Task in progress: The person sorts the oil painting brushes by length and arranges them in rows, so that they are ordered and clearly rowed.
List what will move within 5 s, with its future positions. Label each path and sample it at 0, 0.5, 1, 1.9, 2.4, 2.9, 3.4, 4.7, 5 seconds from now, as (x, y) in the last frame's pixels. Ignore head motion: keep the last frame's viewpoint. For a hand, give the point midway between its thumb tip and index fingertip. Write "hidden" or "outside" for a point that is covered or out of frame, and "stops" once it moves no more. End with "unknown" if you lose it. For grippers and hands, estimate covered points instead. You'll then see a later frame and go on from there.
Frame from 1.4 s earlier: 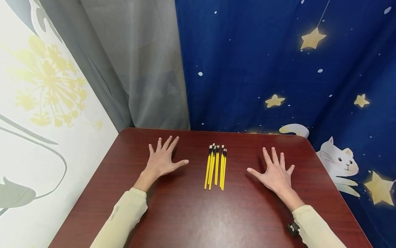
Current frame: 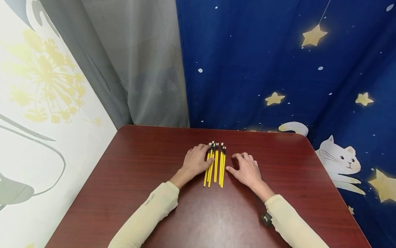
thin yellow paintbrush: (223, 167) (223, 167) (223, 167) (224, 169) (225, 169) (225, 168) (227, 169) (236, 160) (241, 156)
thin yellow paintbrush: hidden hidden hidden hidden (222, 164) (222, 164) (222, 164) (226, 153) (231, 152)
left hand: (208, 152) (211, 161) (212, 163) (211, 164) (213, 165) (215, 167) (215, 166) (222, 157) (227, 155)
right hand: (227, 163) (224, 165) (224, 167) (223, 169) (224, 169) (223, 170) (224, 172) (235, 162) (239, 157)

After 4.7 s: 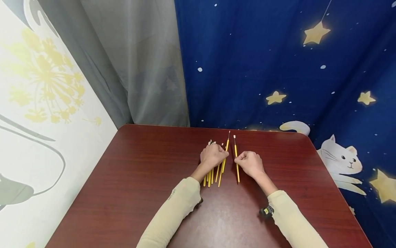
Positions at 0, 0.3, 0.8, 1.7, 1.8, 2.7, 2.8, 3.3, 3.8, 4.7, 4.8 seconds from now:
thin yellow paintbrush: (236, 159) (241, 155) (245, 149) (249, 144) (249, 144) (248, 147) stops
thin yellow paintbrush: (226, 152) (231, 151) (238, 148) (245, 144) stops
left hand: (222, 156) (227, 154) (234, 151) (241, 146) (242, 147) (243, 148) (243, 148) (241, 149) (242, 150) (228, 143) (225, 144)
right hand: (235, 161) (239, 156) (243, 150) (248, 146) (247, 146) (248, 149) (247, 149) (248, 150) (247, 147) (233, 152) (229, 155)

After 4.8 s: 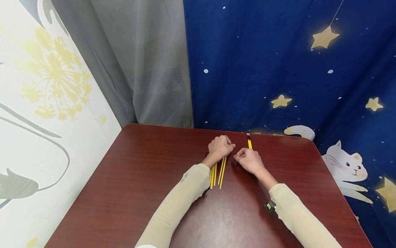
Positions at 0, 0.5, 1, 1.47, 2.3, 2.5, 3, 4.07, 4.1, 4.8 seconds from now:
thin yellow paintbrush: (223, 169) (223, 169) (223, 169) (225, 170) (226, 173) (228, 173) (234, 166) (249, 149) stops
thin yellow paintbrush: (222, 165) (222, 165) (222, 165) (222, 164) (222, 164) (223, 164) (226, 160) (238, 150) stops
left hand: (229, 146) (219, 154) (217, 163) (220, 164) (220, 165) (221, 166) (223, 161) (234, 151) (234, 151) (237, 149)
right hand: (233, 158) (224, 166) (223, 170) (226, 172) (226, 177) (226, 177) (233, 170) (248, 153) (248, 152) (245, 150)

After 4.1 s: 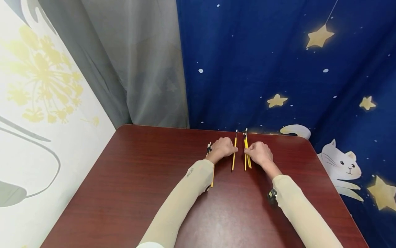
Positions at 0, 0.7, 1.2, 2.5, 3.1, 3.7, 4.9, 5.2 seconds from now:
left hand: (230, 151) (233, 149) (234, 148) (235, 149) (236, 148) (239, 146) (211, 156) (205, 163)
right hand: (244, 153) (241, 150) (241, 151) (241, 152) (241, 150) (245, 146) (222, 166) (217, 170)

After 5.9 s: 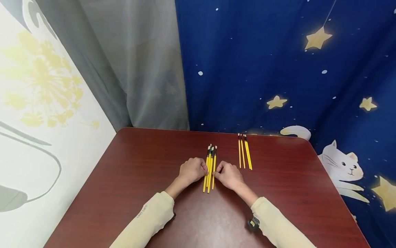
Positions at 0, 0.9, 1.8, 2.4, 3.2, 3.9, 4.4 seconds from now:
thick yellow paintbrush: (206, 169) (205, 169) (202, 170) (202, 171) (206, 170) (213, 180) (216, 189)
thick yellow paintbrush: (210, 170) (209, 170) (208, 171) (209, 171) (214, 171) (225, 176) (230, 193)
left hand: (203, 172) (200, 176) (197, 178) (195, 178) (200, 178) (207, 188) (209, 198)
right hand: (212, 174) (208, 175) (205, 178) (206, 179) (211, 178) (224, 185) (230, 201)

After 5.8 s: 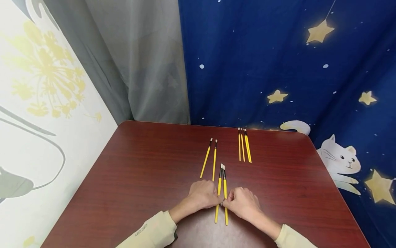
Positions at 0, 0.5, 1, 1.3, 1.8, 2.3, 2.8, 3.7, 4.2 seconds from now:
left hand: (213, 200) (213, 201) (214, 201) (213, 195) (209, 171) (205, 157) stops
right hand: (224, 205) (224, 204) (224, 203) (222, 197) (221, 181) (217, 164) (212, 158) (211, 160) (211, 162)

